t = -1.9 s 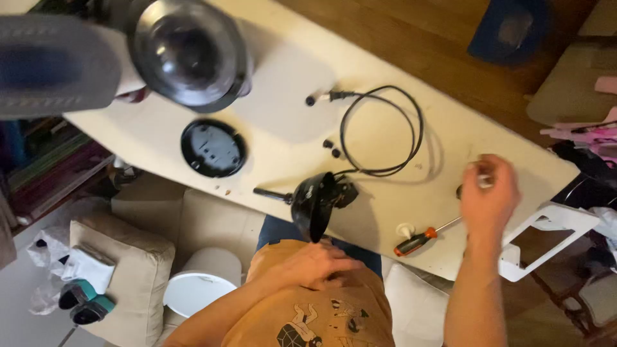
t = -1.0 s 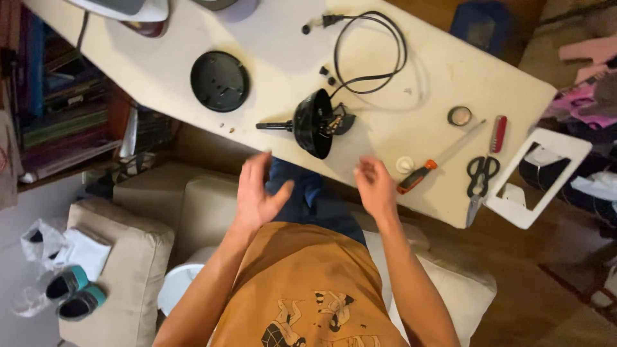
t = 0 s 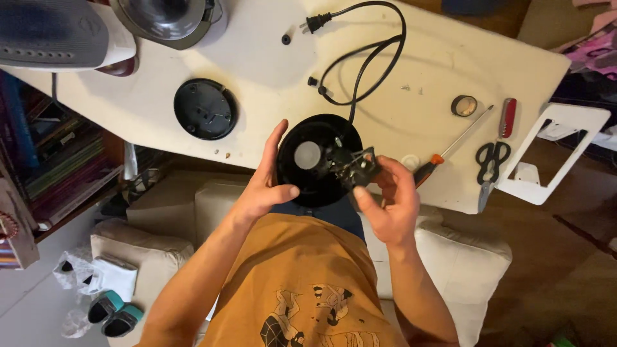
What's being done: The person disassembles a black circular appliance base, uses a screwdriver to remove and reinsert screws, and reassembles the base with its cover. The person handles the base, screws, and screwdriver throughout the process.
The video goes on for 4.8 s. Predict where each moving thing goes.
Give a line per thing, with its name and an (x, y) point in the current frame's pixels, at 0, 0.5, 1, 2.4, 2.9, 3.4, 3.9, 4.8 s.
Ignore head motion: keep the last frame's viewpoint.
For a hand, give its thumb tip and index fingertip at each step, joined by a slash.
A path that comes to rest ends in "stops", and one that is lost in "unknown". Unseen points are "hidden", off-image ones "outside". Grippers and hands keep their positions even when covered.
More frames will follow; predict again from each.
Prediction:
black round appliance base with cord: (318, 160) (323, 161) (326, 161) (332, 121) (322, 127) stops
left hand: (297, 191)/(283, 121) (311, 201)/(294, 121) (309, 192)/(298, 124) (324, 167)/(310, 105) (328, 161)/(309, 109) (329, 159)/(311, 109) (329, 164)/(313, 111) (322, 160)/(307, 112)
right hand: (353, 192)/(380, 163) (376, 180)/(393, 156) (325, 199)/(350, 174) (330, 132)/(338, 129) (322, 131)/(319, 124) (321, 133)/(316, 122) (326, 129)/(323, 114) (316, 133)/(316, 121)

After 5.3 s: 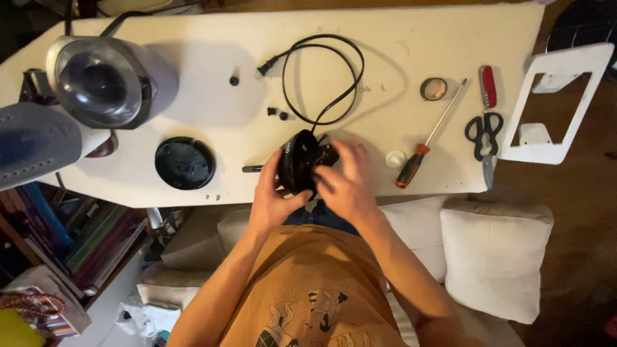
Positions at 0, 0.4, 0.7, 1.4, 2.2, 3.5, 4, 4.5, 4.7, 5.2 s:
orange and black screwdriver: (424, 147) (424, 147) (424, 147) (414, 151) (484, 199) (303, 200) (321, 212) (310, 200) (313, 203) (344, 230)
left hand: (310, 195)/(279, 150) (313, 193)/(283, 148) (316, 190)/(289, 148) (307, 190)/(273, 145) (306, 183)/(276, 141) (310, 194)/(278, 147) stops
right hand: (315, 176)/(316, 169) (298, 159)/(295, 144) (303, 165)/(301, 154) (388, 153)/(418, 151) (497, 226)/(529, 239) (303, 227)/(308, 216) (327, 243)/(341, 234) (312, 226)/(320, 213) (315, 232)/(326, 218) (349, 270)/(372, 257)

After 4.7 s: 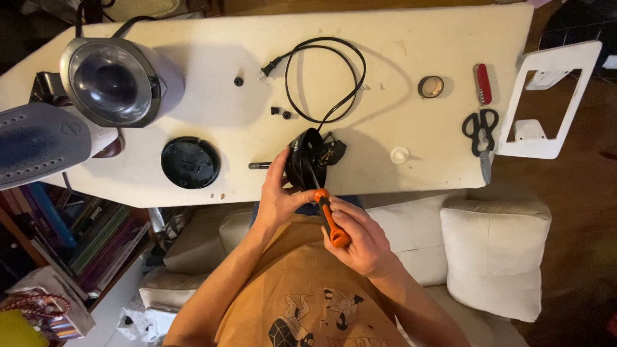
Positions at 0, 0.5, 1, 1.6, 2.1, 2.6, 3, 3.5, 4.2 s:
orange and black screwdriver: (321, 196) (351, 218) (316, 195) (315, 202) (368, 229) (470, 218) (453, 141) (444, 139) (438, 135)
left hand: (319, 194)/(283, 146) (318, 189)/(282, 143) (318, 194)/(282, 145) (321, 196)/(284, 148) (317, 183)/(305, 158) (373, 154)/(367, 120) (371, 150)/(352, 121) (378, 155)/(354, 127) (341, 192)/(321, 156)
right hand: (323, 227)/(334, 213) (358, 264)/(381, 250) (316, 222)/(323, 207) (317, 233)/(324, 221) (379, 277)/(405, 261) (502, 243)/(539, 247) (481, 153)/(492, 147) (442, 150)/(454, 144) (362, 166)/(366, 165)

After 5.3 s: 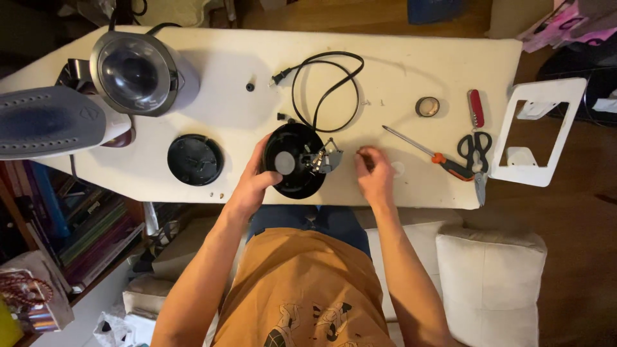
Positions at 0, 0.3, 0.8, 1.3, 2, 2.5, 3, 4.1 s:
black round appliance base with cord: (294, 160) (300, 167) (306, 162) (300, 179) (304, 174) (302, 176) (304, 180) (300, 175)
left hand: (280, 176)/(275, 133) (280, 178)/(287, 148) (288, 157)/(300, 161) (271, 192)/(297, 142) (296, 166)/(303, 154) (297, 170)/(298, 149) (292, 176)/(302, 146) (304, 182)/(318, 155)
right hand: (356, 155)/(361, 153) (348, 158)/(347, 157) (324, 148)/(322, 144) (321, 188)/(323, 183) (311, 167)/(310, 166) (301, 176)/(298, 174) (326, 170)/(324, 165) (311, 180)/(313, 179)

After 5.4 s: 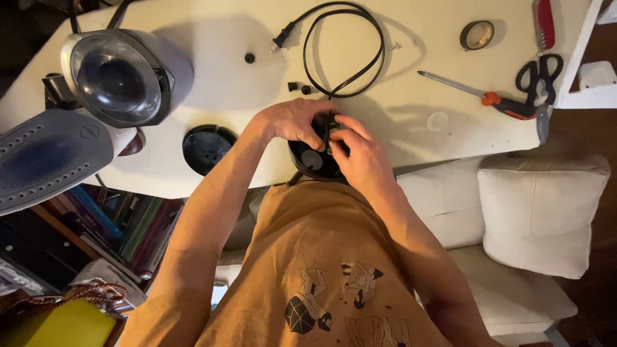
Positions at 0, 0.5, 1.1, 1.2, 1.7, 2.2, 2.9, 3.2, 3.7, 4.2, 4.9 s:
orange and black screwdriver: (487, 97) (482, 93) (404, 219) (386, 219) (366, 232) (355, 214) (346, 210) (345, 211) (353, 209) (347, 210) (340, 207)
left hand: (325, 150)/(342, 115) (312, 151)/(328, 112) (315, 151)/(329, 112) (316, 152)/(330, 112) (312, 153)/(326, 119) (311, 154)/(326, 115) (313, 157)/(325, 119) (313, 158)/(325, 118) (313, 157)/(323, 125) (315, 156)/(326, 118) (318, 153)/(333, 112)
right hand: (333, 142)/(335, 139) (466, 111)/(482, 86) (407, 250)/(406, 224) (382, 258)/(388, 228) (370, 263)/(363, 244) (356, 248)/(346, 234) (343, 244)/(345, 229) (347, 261)/(339, 238) (351, 256)/(348, 232) (339, 246)/(343, 222) (350, 228)/(360, 207)

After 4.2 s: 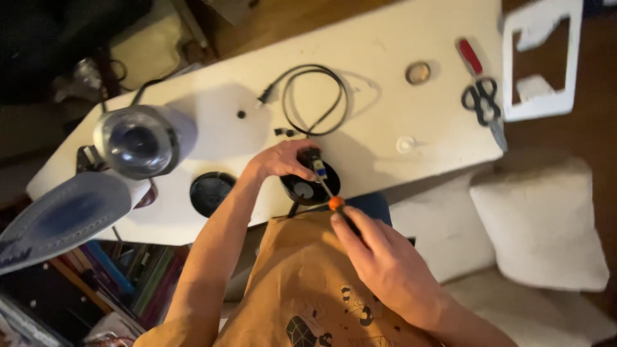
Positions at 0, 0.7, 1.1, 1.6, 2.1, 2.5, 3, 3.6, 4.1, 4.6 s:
orange and black screwdriver: (335, 202) (337, 202) (339, 200) (337, 204) (335, 203) (336, 202) (327, 202) (317, 210) (325, 206) (327, 208)
right hand: (337, 242)/(336, 218) (346, 230)/(350, 207) (346, 226)/(352, 202) (363, 238)/(347, 216) (355, 229)/(342, 212) (362, 229)/(341, 214) (344, 231)/(337, 212) (326, 250)/(314, 245) (329, 241)/(328, 225) (340, 242)/(324, 226)

